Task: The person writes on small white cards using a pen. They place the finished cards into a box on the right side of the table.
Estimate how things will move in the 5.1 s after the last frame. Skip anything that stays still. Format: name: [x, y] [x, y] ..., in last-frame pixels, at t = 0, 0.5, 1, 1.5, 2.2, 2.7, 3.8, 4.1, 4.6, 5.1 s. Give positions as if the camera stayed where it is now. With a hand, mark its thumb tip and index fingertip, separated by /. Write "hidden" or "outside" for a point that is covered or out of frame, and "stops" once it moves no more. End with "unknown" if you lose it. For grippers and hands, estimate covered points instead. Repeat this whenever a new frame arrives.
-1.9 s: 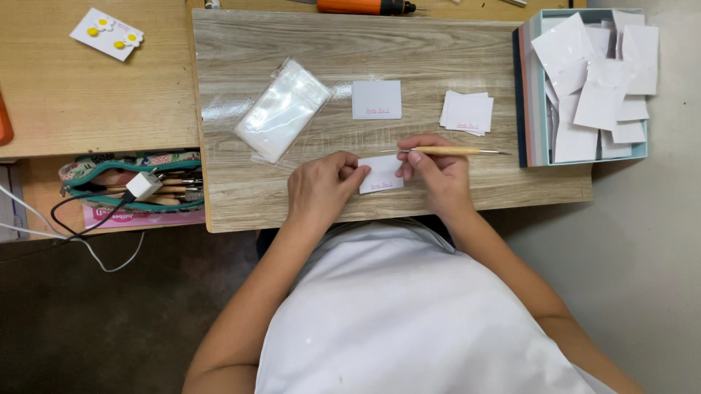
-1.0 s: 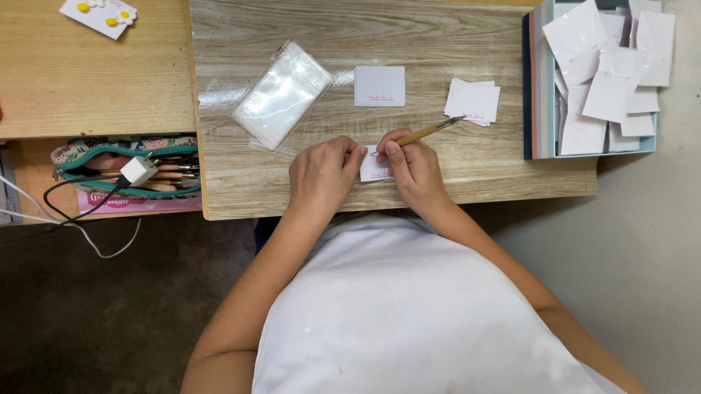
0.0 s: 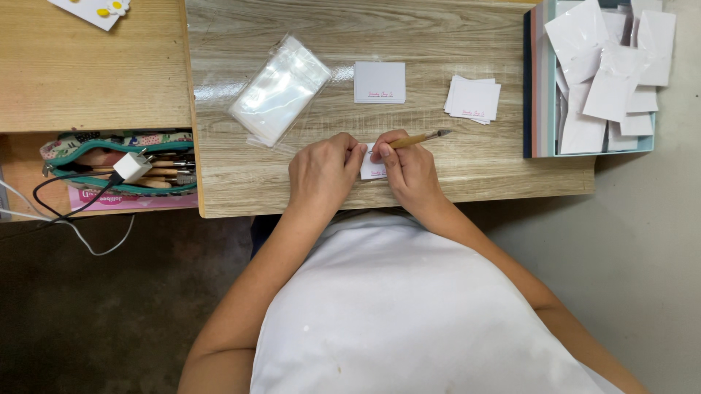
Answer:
wooden-handled needle tool: [409, 141] [406, 142] [404, 142] [404, 143] [400, 143] [432, 131] [466, 126] [467, 134] [445, 131] [423, 130]
white card with pink lettering: [375, 162] [374, 162] [374, 162] [373, 162] [374, 164] [376, 160] [392, 155] [383, 158] [362, 157] [362, 158]
left hand: [357, 149]/[351, 154] [358, 149]/[352, 154] [358, 148]/[352, 154] [358, 150]/[351, 155] [358, 149]/[352, 153] [356, 150]/[351, 154] [378, 173]/[370, 172] [359, 155]/[365, 150] [351, 175]/[341, 134] [349, 176]/[342, 138]
right hand: [384, 144]/[375, 151] [382, 146]/[373, 154] [381, 146]/[372, 155] [380, 146]/[372, 156] [377, 147]/[371, 156] [404, 136]/[389, 149] [436, 134]/[421, 145] [435, 139]/[420, 149] [423, 128]/[412, 129] [396, 132]/[385, 141]

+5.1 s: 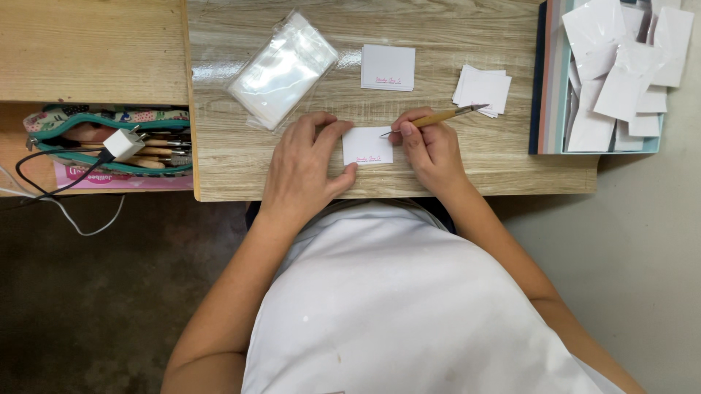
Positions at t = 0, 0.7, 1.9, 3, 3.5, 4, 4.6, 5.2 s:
wooden-handled needle tool: [433, 119] [432, 118] [406, 134] [450, 126] [440, 121] [434, 124] [427, 122] [423, 124]
white card with pink lettering: [368, 146] [367, 145] [371, 148] [390, 155] stops
left hand: [354, 164]/[349, 123] [355, 161]/[349, 126] [371, 163]/[367, 126] [372, 141]/[363, 151] stops
right hand: [404, 120]/[392, 129] [404, 124]/[391, 130] [382, 132]/[379, 136] [430, 120]/[419, 125] [413, 121]/[402, 131] [406, 125]/[399, 134] [394, 126]/[397, 136] [390, 127]/[392, 137]

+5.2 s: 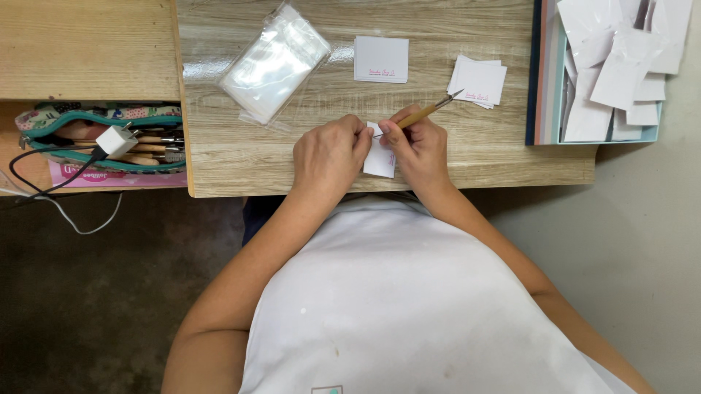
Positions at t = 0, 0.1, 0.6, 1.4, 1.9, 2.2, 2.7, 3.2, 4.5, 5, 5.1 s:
wooden-handled needle tool: [416, 116] [416, 118] [436, 147] [446, 155] [474, 140] [452, 128] [442, 124] [434, 129] [501, 113] [497, 98] [495, 99]
white card with pink lettering: [380, 151] [380, 151] [375, 156] [396, 147] [401, 138] [398, 144] [394, 145] [396, 144] [523, 68] [517, 67] [517, 67]
left hand: [364, 132]/[356, 140] [365, 132]/[356, 140] [368, 134]/[361, 138] [396, 134]/[390, 134] [373, 137]/[373, 129] [375, 134]/[378, 132] [376, 135]/[379, 131] [376, 135]/[379, 132] [470, 75]/[468, 70] [462, 103]/[473, 59] [462, 104]/[478, 54]
right hand: [382, 120]/[385, 130] [382, 121]/[386, 131] [405, 119]/[392, 109] [413, 132]/[423, 134] [460, 115]/[470, 107] [430, 117]/[401, 129] [417, 118]/[401, 139] [400, 127]/[391, 139] [488, 109]/[498, 67] [483, 105]/[492, 60] [481, 107]/[489, 67]

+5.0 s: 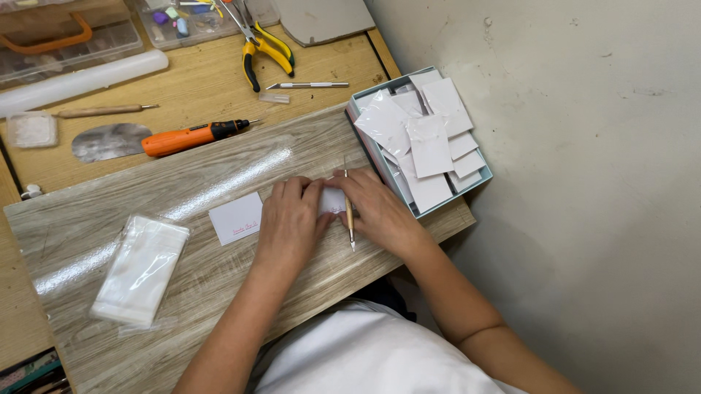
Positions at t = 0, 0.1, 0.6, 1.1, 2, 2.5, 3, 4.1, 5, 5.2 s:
wooden-handled needle tool: [348, 208] [349, 207] [319, 217] [266, 224] [270, 232] [276, 240] [281, 243] [272, 248] [284, 241] [286, 240]
white card with pink lettering: [333, 200] [334, 199] [306, 212] stops
stack of white cards: [237, 218] [237, 218] [236, 217] [236, 217] [241, 222] [247, 238] [247, 240] [246, 243] [251, 241] [252, 240]
left hand: [329, 218]/[319, 183] [330, 218]/[320, 179] [292, 232]/[276, 189] [232, 247]/[209, 206] [231, 248]/[216, 214] [230, 267]/[218, 231] [234, 269]/[224, 231] [252, 266]/[234, 224] [243, 269]/[227, 228] [248, 269]/[229, 228]
right hand: [342, 217]/[328, 184] [342, 217]/[331, 188] [307, 223]/[298, 194] [250, 238]/[239, 206] [251, 237]/[244, 214] [260, 253]/[248, 226] [260, 256]/[252, 233] [251, 261]/[246, 241] [267, 254]/[259, 231] [270, 254]/[262, 231]

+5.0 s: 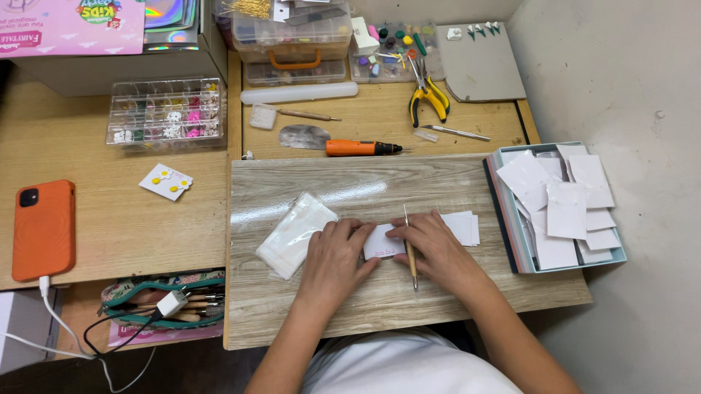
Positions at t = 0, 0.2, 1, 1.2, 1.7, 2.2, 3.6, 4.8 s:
wooden-handled needle tool: [410, 252] [411, 252] [413, 254] [412, 255] [415, 250] [427, 248] [434, 252] [448, 278]
white card with pink lettering: hidden hidden hidden hidden [386, 244] [384, 243] [386, 241] [390, 285]
left hand: [374, 261]/[373, 224] [377, 263]/[374, 225] [379, 263]/[379, 228] [380, 265]/[378, 225] [380, 266]/[381, 228] [377, 261]/[380, 228] [377, 258]/[367, 223] [371, 278]/[369, 277]
right hand: [392, 258]/[392, 236] [393, 259]/[393, 238] [394, 260]/[395, 238] [395, 260]/[395, 240] [393, 244]/[393, 220] [393, 237]/[400, 236] [404, 230]/[403, 232] [422, 268]/[409, 255]

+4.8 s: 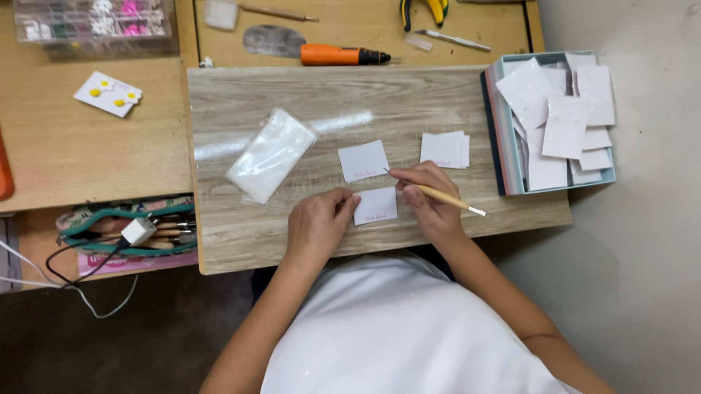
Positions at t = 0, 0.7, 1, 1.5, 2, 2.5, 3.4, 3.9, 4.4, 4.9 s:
wooden-handled needle tool: [436, 194] [414, 177] [408, 177] [403, 177] [399, 180] [397, 178] stops
right hand: [409, 183]/[396, 171] [388, 185]/[376, 198] [382, 184]/[371, 200] [378, 184]/[370, 197] [373, 187]/[367, 203] stops

